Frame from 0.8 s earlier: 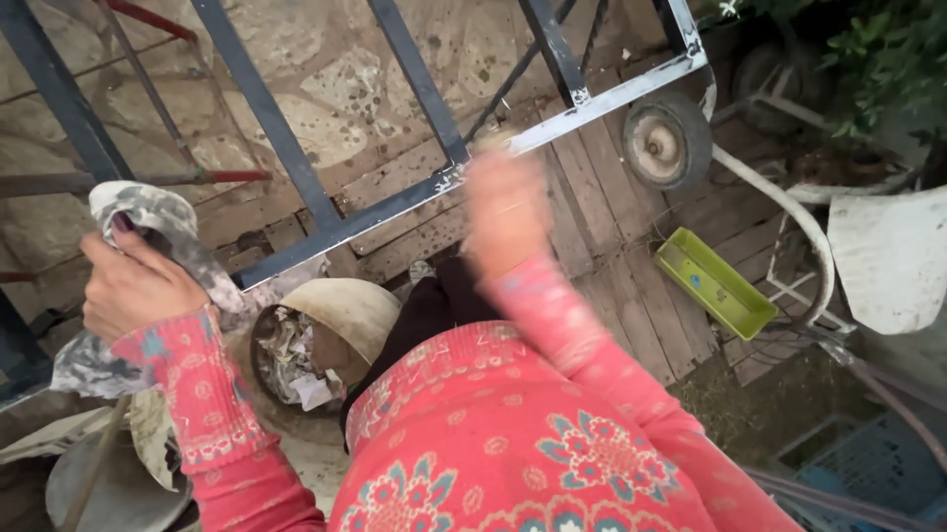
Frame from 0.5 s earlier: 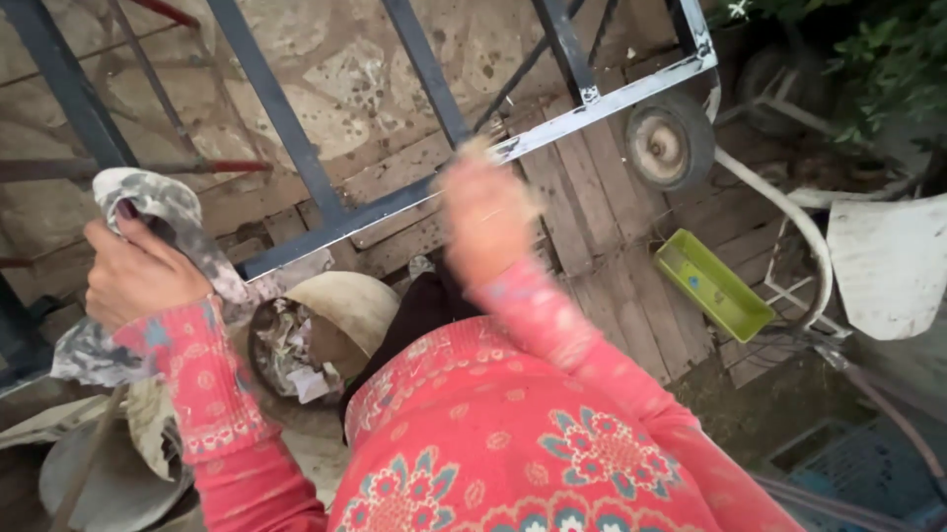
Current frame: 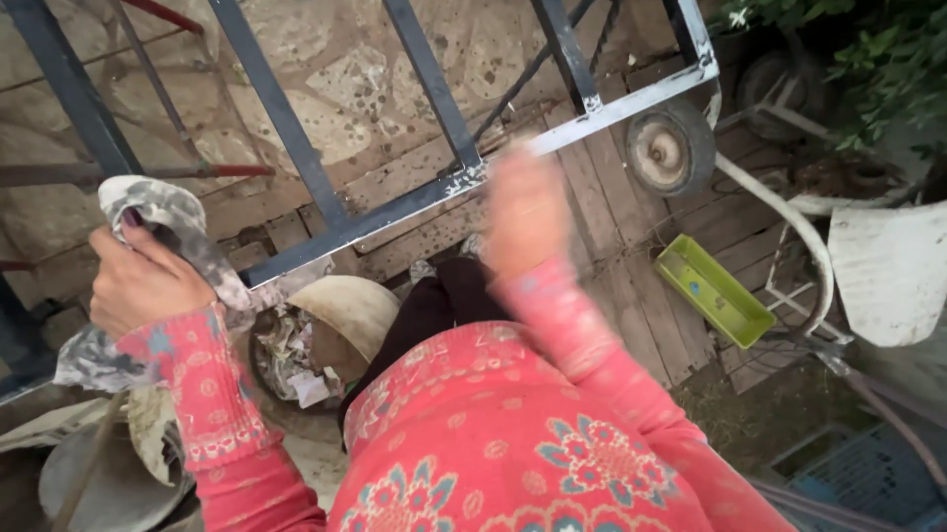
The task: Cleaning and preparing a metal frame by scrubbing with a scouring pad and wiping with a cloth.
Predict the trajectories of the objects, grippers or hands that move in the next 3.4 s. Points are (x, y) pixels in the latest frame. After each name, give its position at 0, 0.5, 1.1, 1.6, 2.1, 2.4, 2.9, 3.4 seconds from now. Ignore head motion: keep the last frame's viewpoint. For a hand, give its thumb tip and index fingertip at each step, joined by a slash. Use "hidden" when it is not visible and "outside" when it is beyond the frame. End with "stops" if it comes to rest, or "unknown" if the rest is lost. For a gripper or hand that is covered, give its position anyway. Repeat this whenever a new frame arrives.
beige scouring pad: (513, 152) (525, 144) (466, 163) (502, 162) (495, 165) (482, 177) (490, 174) (514, 153)
left hand: (127, 226)/(123, 249) (126, 222)/(124, 249) (129, 222)/(128, 250) (128, 227)/(125, 250) (130, 235)/(127, 256) (131, 235)/(128, 254) (127, 239)/(127, 261) (125, 246)/(125, 270)
right hand: (518, 176)/(502, 163) (514, 175)/(507, 147) (479, 197)/(461, 168) (514, 207)/(499, 161) (512, 208)/(486, 172) (508, 217)/(480, 183) (509, 211)/(487, 179) (523, 207)/(502, 170)

